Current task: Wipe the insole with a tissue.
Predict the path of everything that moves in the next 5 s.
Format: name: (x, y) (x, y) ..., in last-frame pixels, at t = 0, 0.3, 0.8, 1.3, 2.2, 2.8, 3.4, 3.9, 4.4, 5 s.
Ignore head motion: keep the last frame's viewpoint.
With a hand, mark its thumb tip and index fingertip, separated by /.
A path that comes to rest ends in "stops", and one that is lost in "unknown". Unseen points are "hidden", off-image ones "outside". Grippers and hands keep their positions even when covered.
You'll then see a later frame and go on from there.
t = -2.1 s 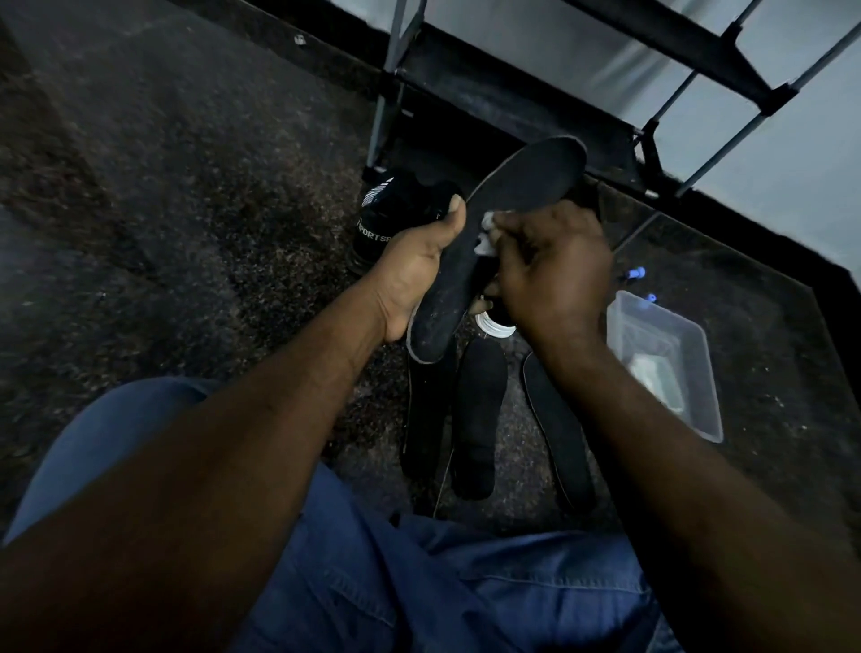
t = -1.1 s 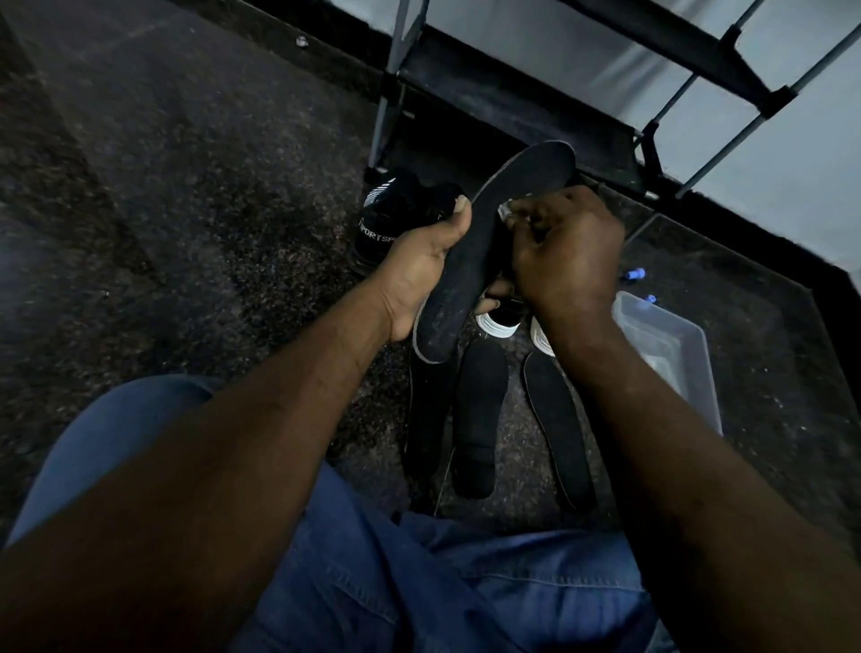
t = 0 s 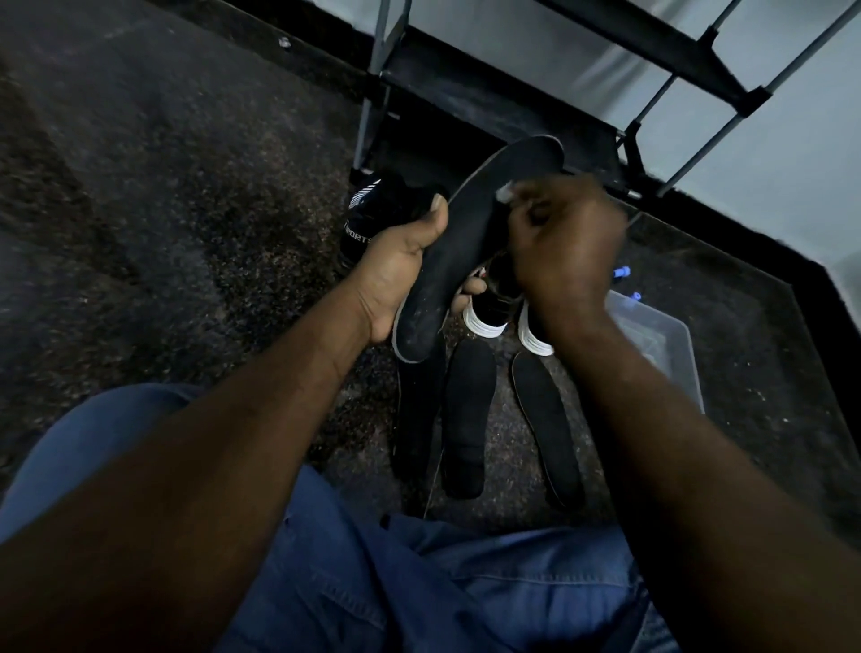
black insole: (460, 240) (455, 246) (474, 261) (459, 270) (456, 276) (447, 245) (455, 212) (462, 191) (425, 208) (450, 189)
crumpled white tissue: (504, 193) (499, 173) (517, 188) (528, 192) (543, 196) (468, 277) (471, 252) (436, 230) (394, 316) (419, 225)
left hand: (445, 199)/(487, 243) (447, 199)/(492, 237) (468, 230)/(504, 212) (460, 213)/(505, 227) (465, 213)/(506, 227) (428, 189)/(487, 211) (423, 181)/(513, 235) (427, 179)/(489, 232) (393, 177)/(461, 206) (411, 189)/(475, 228)
right hand: (521, 203)/(510, 189) (512, 201)/(493, 183) (520, 187)/(517, 181) (541, 191)/(529, 180) (549, 196)/(546, 182) (467, 286)/(473, 279) (465, 254)/(479, 255) (434, 218)/(442, 217) (411, 325)/(401, 300) (433, 221)/(420, 214)

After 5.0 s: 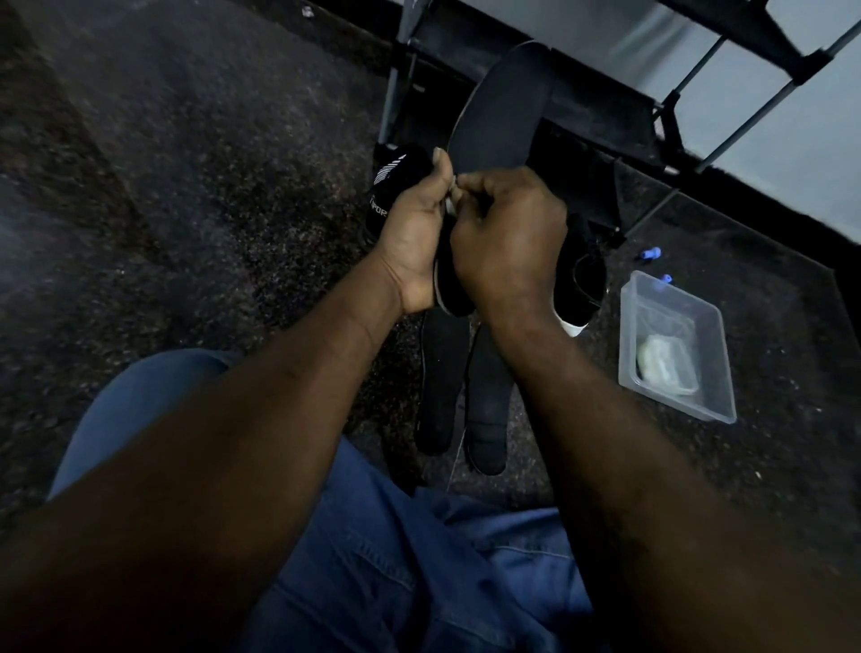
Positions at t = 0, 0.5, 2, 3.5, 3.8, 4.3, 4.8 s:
black insole: (484, 159) (465, 182) (477, 171) (502, 191) (537, 178) (543, 152) (534, 165)
crumpled white tissue: (452, 197) (433, 277) (490, 170) (526, 204) (556, 196) (553, 183) (546, 183)
left hand: (444, 159)/(508, 201) (427, 155)/(495, 185) (450, 159)/(502, 185) (473, 160)/(525, 195) (486, 172)/(526, 174) (489, 195)/(522, 176) (482, 196)/(511, 185)
right hand: (467, 192)/(454, 185) (451, 279)/(441, 265) (502, 161)/(499, 171) (531, 197)/(528, 195) (564, 188)/(557, 190) (569, 164)/(573, 166) (556, 172)/(551, 175)

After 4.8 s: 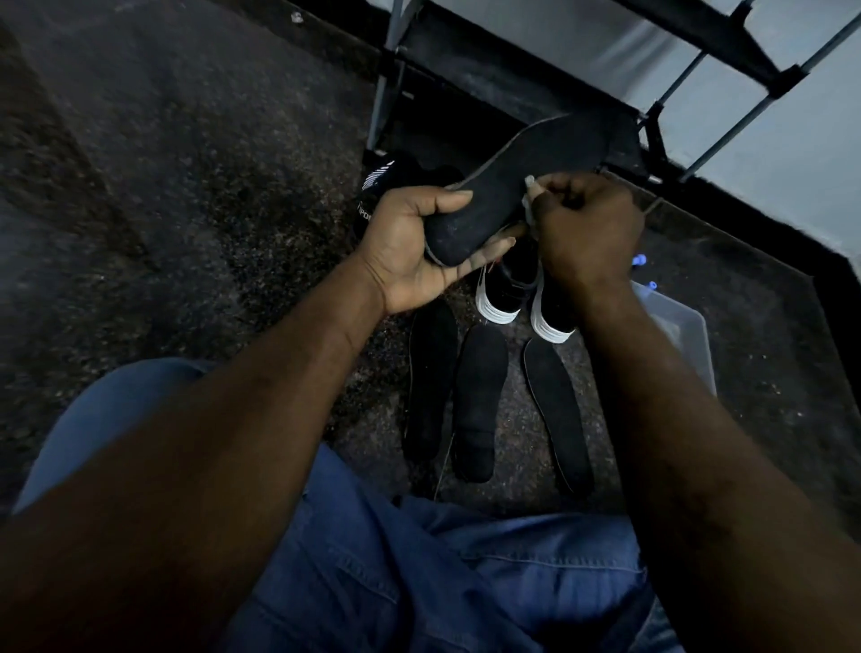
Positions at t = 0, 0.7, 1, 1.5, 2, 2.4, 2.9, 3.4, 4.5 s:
black insole: (518, 175) (507, 181) (512, 163) (498, 169) (497, 158) (507, 156) (494, 175) (480, 182) (477, 174)
crumpled white tissue: (530, 193) (426, 246) (491, 192) (432, 238) (422, 228) (495, 196) (447, 246) (436, 240) (430, 227)
left hand: (466, 205)/(495, 195) (445, 191)/(487, 208) (455, 196)/(489, 198) (439, 188)/(488, 197) (437, 183)/(477, 206) (456, 195)/(478, 192) (451, 173)/(502, 201) (445, 181)/(488, 206) (436, 184)/(473, 202)
right hand: (540, 183)/(535, 185) (437, 257)/(424, 243) (510, 200)/(493, 185) (449, 250)/(436, 236) (431, 250)/(415, 232) (503, 199)/(504, 186) (462, 257)/(456, 243) (440, 258)/(439, 251) (438, 239)/(432, 231)

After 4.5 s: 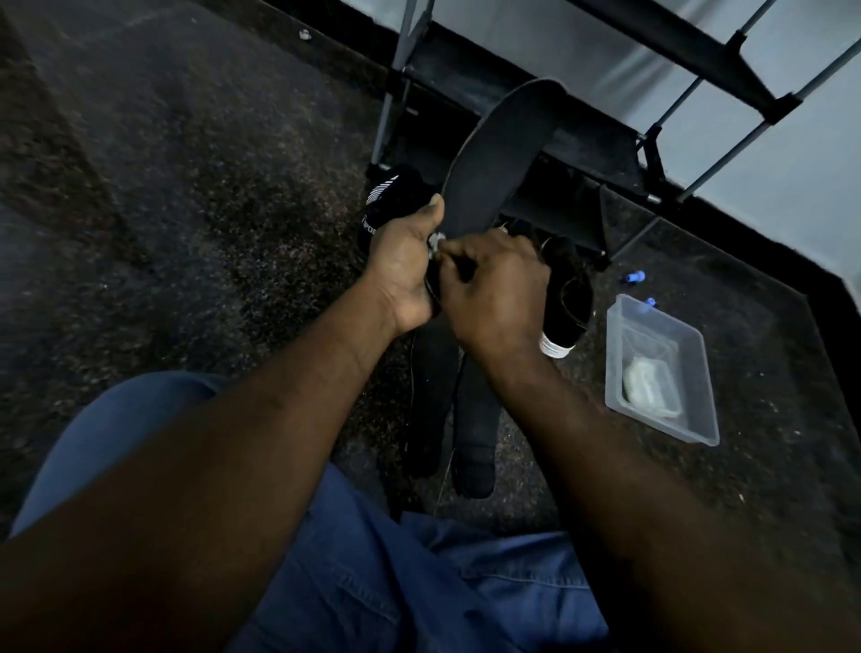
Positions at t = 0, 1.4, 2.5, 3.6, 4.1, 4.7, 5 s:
black insole: (482, 193) (477, 196) (482, 226) (476, 170) (486, 155) (475, 145) (492, 147)
crumpled white tissue: (436, 244) (462, 236) (480, 192) (451, 281) (436, 259) (433, 245) (481, 219)
left hand: (441, 201)/(477, 220) (442, 206)/(466, 210) (466, 217)/(490, 206) (431, 182)/(477, 196) (436, 179)/(495, 207) (429, 178)/(484, 202) (444, 184)/(483, 204)
right hand: (444, 256)/(437, 247) (469, 235)/(472, 239) (492, 196)/(494, 187) (458, 273)/(457, 269) (447, 262)/(448, 251) (443, 256)/(438, 251) (497, 215)/(496, 218)

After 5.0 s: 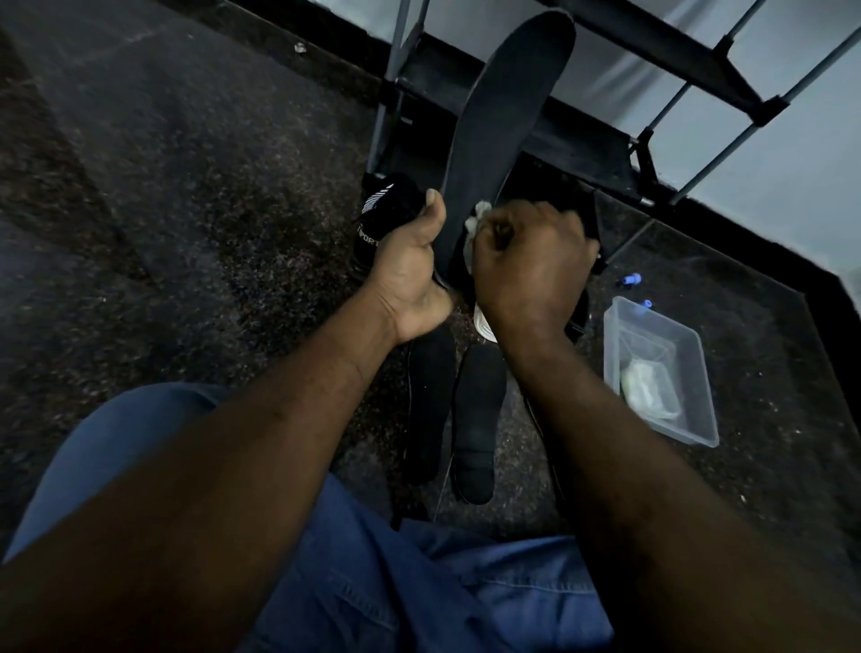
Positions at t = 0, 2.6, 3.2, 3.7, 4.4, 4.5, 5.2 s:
black insole: (484, 155) (378, 381) stops
crumpled white tissue: (475, 226) (444, 384) (413, 420) (433, 435) (412, 483) (415, 492) (461, 461)
left hand: (438, 193)/(478, 211) (408, 378)/(416, 347) (409, 384)/(424, 351) (403, 388)/(429, 353) (409, 389)/(429, 351) (409, 386)/(430, 350) (462, 421)/(481, 388)
right hand: (491, 222)/(489, 225) (442, 381)/(444, 381) (425, 429)/(443, 420) (453, 447)/(437, 432) (430, 497)/(445, 487) (422, 505)/(427, 494) (483, 477)/(478, 467)

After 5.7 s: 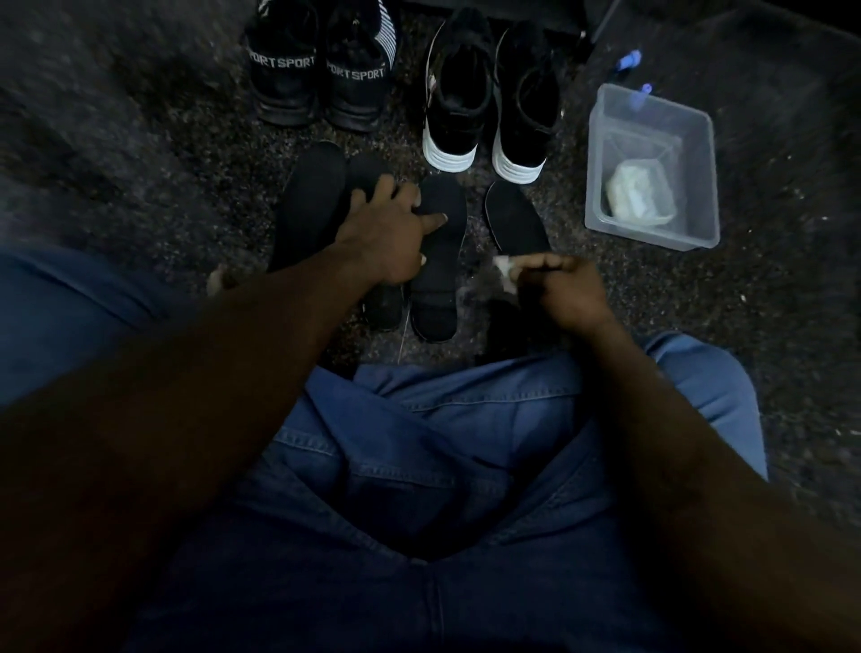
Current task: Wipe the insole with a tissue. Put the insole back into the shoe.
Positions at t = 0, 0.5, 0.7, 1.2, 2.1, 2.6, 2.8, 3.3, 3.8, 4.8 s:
crumpled white tissue: (506, 272) (525, 240) (556, 219) (650, 196) (646, 206) (646, 206) (646, 206) (646, 206) hidden hidden
black insole: (522, 237) (522, 237) (522, 237) (522, 237) (542, 263) (531, 215) (540, 177) outside outside outside
left hand: (427, 256)/(442, 209) (472, 247)/(475, 204) (522, 227)/(526, 195) (597, 195)/(608, 160) (525, 254)/(500, 238) (510, 209)/(511, 204) (511, 174)/(521, 167) outside outside outside
right hand: (512, 278)/(506, 270) (541, 252)/(544, 243) (574, 232)/(575, 216) (661, 181)/(657, 190) (568, 269)/(568, 266) (537, 260)/(551, 253) (542, 230)/(547, 233) (589, 103)/(604, 91) outside outside

